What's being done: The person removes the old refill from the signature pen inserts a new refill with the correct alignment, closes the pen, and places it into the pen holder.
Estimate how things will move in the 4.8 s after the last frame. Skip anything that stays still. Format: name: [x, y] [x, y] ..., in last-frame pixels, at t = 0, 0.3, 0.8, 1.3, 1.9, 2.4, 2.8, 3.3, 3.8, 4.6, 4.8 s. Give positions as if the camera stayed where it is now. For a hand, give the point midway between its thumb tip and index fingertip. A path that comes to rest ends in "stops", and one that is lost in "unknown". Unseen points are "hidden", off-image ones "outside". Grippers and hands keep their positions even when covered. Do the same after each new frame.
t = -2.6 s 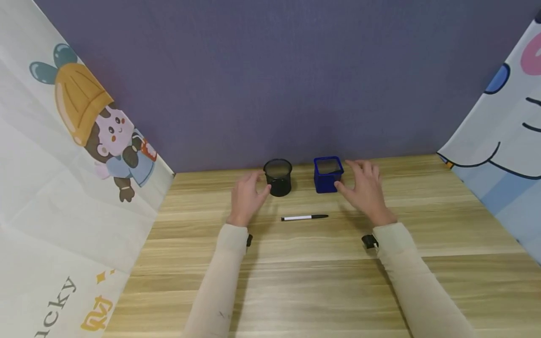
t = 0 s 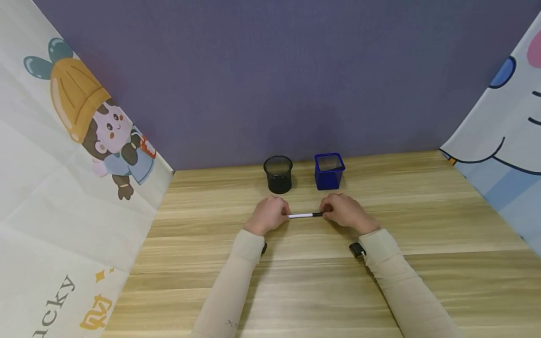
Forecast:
white pen barrel: [299, 216] [299, 216] [300, 213] [298, 208] [297, 202] stops
black pen tip section with refill: [319, 214] [319, 214] [319, 212] [318, 205] [317, 201] stops
left hand: [292, 218] [292, 218] [291, 215] [289, 210] [289, 205] stops
right hand: [325, 215] [326, 215] [326, 212] [324, 206] [325, 201] stops

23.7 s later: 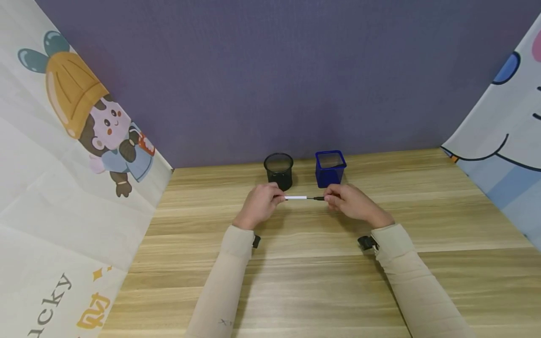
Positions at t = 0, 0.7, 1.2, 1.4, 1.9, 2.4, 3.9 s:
white pen barrel: [294, 197] [292, 197] [291, 196] [290, 196] [288, 195] [287, 196] [288, 210]
left hand: [288, 200] [286, 199] [284, 198] [283, 198] [281, 197] [280, 198] [283, 213]

